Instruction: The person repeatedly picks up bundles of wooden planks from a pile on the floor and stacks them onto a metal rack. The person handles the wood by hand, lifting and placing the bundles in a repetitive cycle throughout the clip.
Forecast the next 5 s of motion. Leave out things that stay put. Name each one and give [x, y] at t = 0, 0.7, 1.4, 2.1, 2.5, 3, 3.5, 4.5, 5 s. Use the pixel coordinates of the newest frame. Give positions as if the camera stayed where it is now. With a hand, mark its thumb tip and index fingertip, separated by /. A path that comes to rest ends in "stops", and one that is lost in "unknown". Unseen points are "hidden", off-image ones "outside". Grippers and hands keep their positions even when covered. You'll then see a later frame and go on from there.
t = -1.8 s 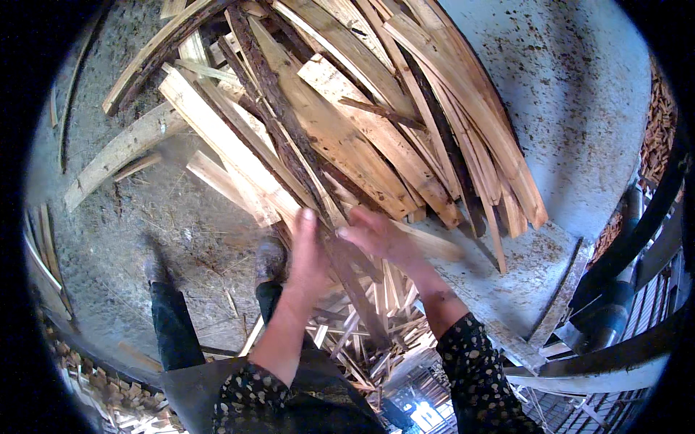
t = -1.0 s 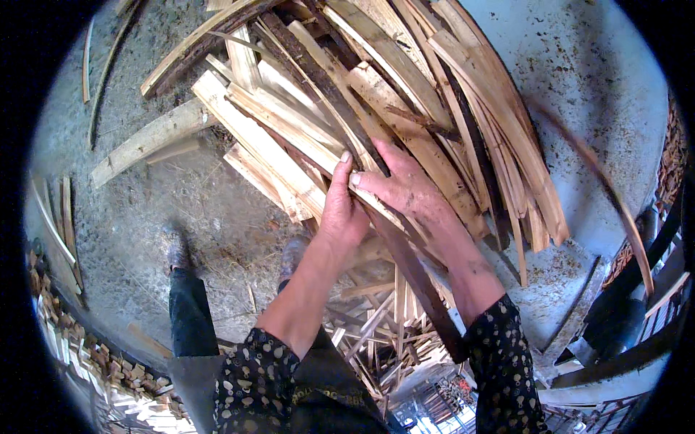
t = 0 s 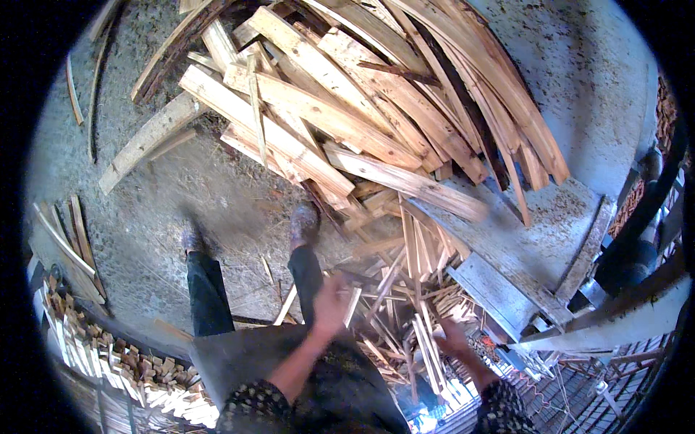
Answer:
bundle of wide pale planks: [293, 128] [293, 128] [268, 132] [278, 172] [283, 299] [231, 287] [99, 139] [109, 152] [109, 152]
wide pale plank: [404, 181] [356, 213] [248, 123] [227, 146] [201, 298] [140, 295] [85, 145] hidden hidden
short tapered plank: hidden hidden hidden hidden [256, 155] [256, 155] [256, 155] [256, 155] [268, 167]
left hand: [354, 297]/[347, 289] [263, 190]/[265, 192] [249, 147]/[265, 146] [297, 201]/[286, 196] [308, 330]/[303, 317] [279, 362]/[268, 335] [99, 184]/[116, 174] [159, 247]/[165, 249] [314, 199]/[302, 195]
right hand: [435, 336]/[441, 320] [432, 286]/[439, 285] [311, 187]/[321, 163] [313, 236]/[314, 196] [324, 367]/[329, 315] [273, 358]/[282, 321] [113, 191]/[116, 164] [339, 211]/[353, 192] [335, 212]/[335, 199]

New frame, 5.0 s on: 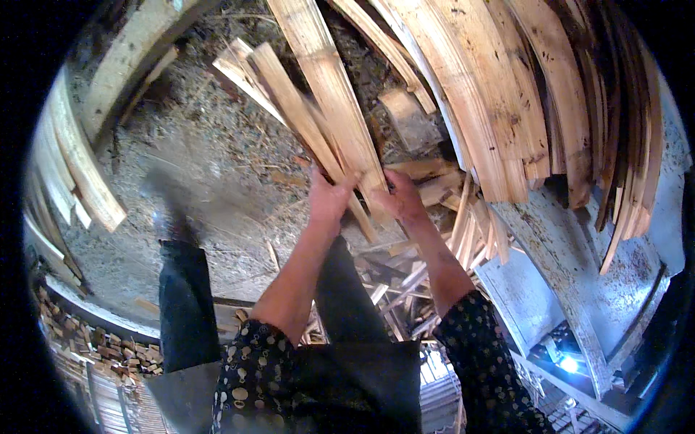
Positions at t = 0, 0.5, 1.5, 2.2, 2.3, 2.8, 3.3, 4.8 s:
long light plank: [331, 92] [369, 218] [95, 79] stops
short tapered plank: [299, 119] [306, 290] [82, 346] hidden hidden hidden hidden hidden
left hand: [359, 175]/[338, 164] [360, 287]/[353, 264] [225, 376]/[227, 345] [150, 173]/[150, 147] [144, 87]/[140, 69] [118, 59]/[116, 51] [103, 139]/[116, 125] [285, 260]/[290, 220]
right hand: [377, 191]/[380, 173] [402, 341]/[395, 303] [302, 378]/[308, 327] unknown

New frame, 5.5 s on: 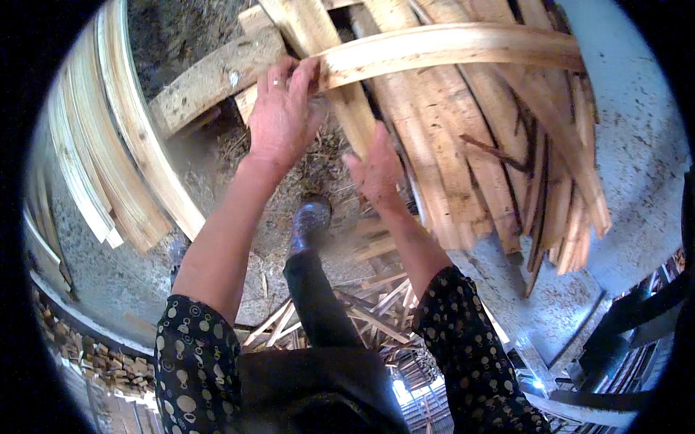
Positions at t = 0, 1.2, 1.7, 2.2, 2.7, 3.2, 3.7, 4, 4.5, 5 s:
narrow wooden stick: [323, 74] [323, 74] [341, 72] [341, 68] [465, 129] [520, 63] [520, 63] [530, 80] hidden hidden
long light plank: [440, 46] [65, 129] [75, 121] [85, 131] [90, 118] stops
flat tan plank: [337, 81] [111, 102] stops
bundle of long pale planks: hidden hidden hidden hidden hidden [519, 113] [519, 113] [519, 113] [519, 113] [473, 115]
left hand: [315, 114]/[312, 57] [137, 193]/[96, 158] [147, 183]/[103, 150] [153, 171]/[105, 141] [143, 179]/[106, 141] [221, 207]/[201, 168] [492, 184]/[470, 162] [511, 189]/[508, 182] [421, 232]/[410, 220] [505, 183]/[474, 174]
right hand: [353, 157]/[381, 124] [279, 144]/[295, 113] [340, 110]/[349, 86] [339, 102]/[349, 81] [443, 202]/[454, 166] [461, 304]/[478, 273] [545, 161]/[571, 135] [523, 101]/[520, 100] [478, 320]/[497, 296] [513, 197]/[535, 173]

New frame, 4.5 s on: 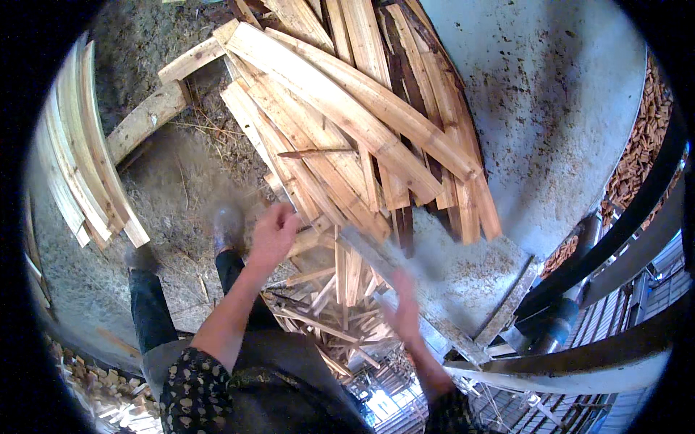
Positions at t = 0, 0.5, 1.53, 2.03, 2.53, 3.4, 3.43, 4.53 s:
bundle of long pale planks: [353, 106] [315, 112] [233, 161] [68, 199] [80, 124] [91, 127] stops
bunch of dark bark strips: hidden hidden [366, 157] [366, 157] [366, 157] [394, 126] [394, 124] [415, 102]
left hand: [297, 217]/[292, 209] [360, 164]/[347, 164] [270, 248]/[245, 208] [85, 305]/[89, 286] [76, 303]/[72, 291] [226, 317]/[224, 303] [226, 314]/[223, 301] [231, 298]/[228, 286]
right hand: [381, 300]/[397, 276] [385, 178]/[409, 153] [250, 301]/[294, 235] [122, 353]/[122, 279] [97, 242]/[112, 184] [387, 174]/[411, 164] [386, 171]/[410, 161] [403, 162]/[430, 132]

